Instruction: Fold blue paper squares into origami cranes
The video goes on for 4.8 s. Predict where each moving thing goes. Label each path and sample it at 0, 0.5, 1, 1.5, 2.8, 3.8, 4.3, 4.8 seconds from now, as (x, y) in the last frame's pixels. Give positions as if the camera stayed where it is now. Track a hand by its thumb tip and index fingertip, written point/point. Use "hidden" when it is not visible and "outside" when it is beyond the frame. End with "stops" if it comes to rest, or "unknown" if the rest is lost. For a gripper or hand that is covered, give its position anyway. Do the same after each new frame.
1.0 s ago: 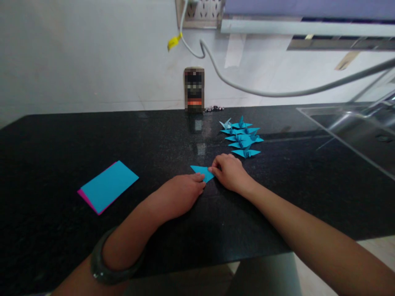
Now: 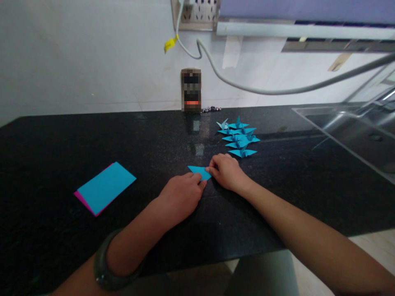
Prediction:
left hand: (202, 188)/(204, 185) (201, 187)/(207, 184) (201, 188)/(208, 184) (202, 188)/(209, 183) (205, 188)/(207, 185) (201, 163)/(202, 174) stops
right hand: (208, 168)/(212, 170) (208, 169)/(212, 169) (207, 173)/(214, 164) (217, 162)/(222, 161) (209, 177)/(210, 169) (213, 162)/(204, 162) (209, 169)/(202, 168) (208, 170)/(203, 165)

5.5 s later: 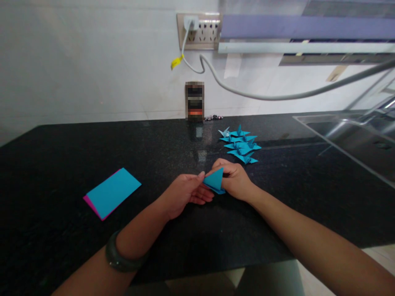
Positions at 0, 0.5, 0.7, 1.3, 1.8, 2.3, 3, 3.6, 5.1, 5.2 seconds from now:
folded blue origami paper: (215, 181) (215, 186) (214, 183) (210, 169) (211, 174) (212, 181) (208, 176) (210, 177) (212, 182) (213, 183)
left hand: (207, 171)/(211, 190) (209, 178)/(211, 188) (208, 177)/(208, 185) (205, 175)/(203, 178) (213, 186)/(209, 188) (209, 181)/(205, 185) (205, 175)/(204, 180) (206, 179)/(207, 182) (210, 185)/(210, 187) (212, 187)/(211, 189)
right hand: (209, 179)/(207, 180) (214, 184)/(205, 182) (213, 170)/(206, 166) (208, 175)/(213, 174) (206, 178)/(212, 181) (206, 185)/(209, 187) (210, 171)/(216, 183) (209, 173)/(216, 182) (208, 173)/(212, 179) (208, 175)/(212, 180)

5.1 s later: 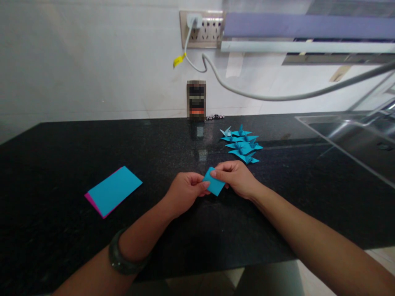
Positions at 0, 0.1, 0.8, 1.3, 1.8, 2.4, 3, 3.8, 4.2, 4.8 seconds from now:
folded blue origami paper: (214, 182) (214, 183) (207, 172) (206, 171) (209, 174) (215, 185) (207, 170) (205, 180) (208, 180) (209, 183)
left hand: (212, 184)/(212, 186) (213, 187)/(212, 189) (209, 177)/(207, 179) (208, 176)/(206, 178) (210, 179)/(207, 181) (214, 190)/(210, 195) (211, 178)/(209, 182) (203, 171)/(201, 176) (201, 183)/(200, 182) (203, 192)/(200, 186)
right hand: (210, 173)/(213, 178) (210, 174)/(214, 179) (206, 182)/(214, 187) (208, 180)/(214, 179) (218, 161)/(223, 167) (207, 178)/(210, 178) (207, 177)/(216, 182) (208, 182)/(217, 184) (212, 177)/(218, 182) (214, 178)/(214, 181)

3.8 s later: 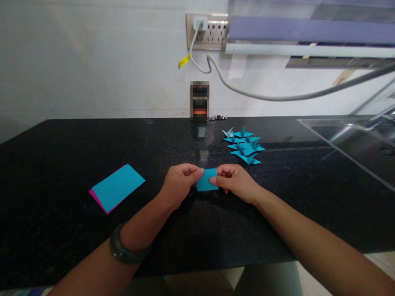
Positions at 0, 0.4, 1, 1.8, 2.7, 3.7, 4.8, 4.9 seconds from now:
folded blue origami paper: (207, 179) (210, 180) (210, 182) (210, 183) (209, 185) stops
left hand: (205, 170)/(203, 175) (203, 183)/(202, 182) (205, 191)/(202, 185) (206, 190)/(200, 185) (200, 191)/(200, 184) stops
right hand: (210, 181)/(219, 183) (214, 177)/(219, 182) (215, 177)/(216, 181) (214, 182)/(208, 175) (213, 184)/(205, 175) (211, 186)/(204, 177) (210, 188)/(201, 180) (211, 189)/(201, 181)

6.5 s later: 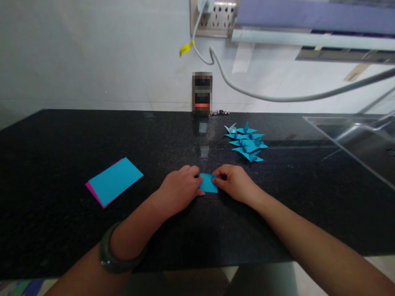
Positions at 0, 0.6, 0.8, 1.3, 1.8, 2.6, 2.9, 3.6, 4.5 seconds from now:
left hand: (202, 192)/(198, 185) (202, 192)/(197, 183) (202, 192)/(198, 183) (202, 192)/(198, 183) (202, 192)/(206, 177) (204, 196)/(203, 177) (204, 195)/(203, 176) (203, 195)/(203, 177) (201, 198)/(203, 183)
right hand: (216, 180)/(213, 180) (213, 182)/(205, 181) (211, 185)/(207, 186) (212, 185)/(213, 190) (213, 186)/(215, 192) (212, 187)/(214, 191) (220, 200)/(213, 198) (219, 203)/(217, 195) (217, 181)/(206, 171)

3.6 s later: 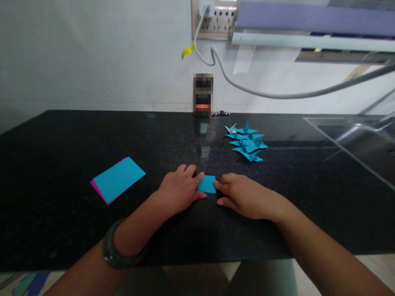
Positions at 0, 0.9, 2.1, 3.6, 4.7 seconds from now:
left hand: (204, 194)/(203, 176) (202, 196)/(204, 182) (203, 184)/(199, 184) (202, 182)/(200, 182) (201, 180)/(203, 180)
right hand: (219, 201)/(218, 194) (218, 180)/(207, 171) (217, 182)/(211, 181) (214, 186)/(209, 183) (212, 176)/(213, 180)

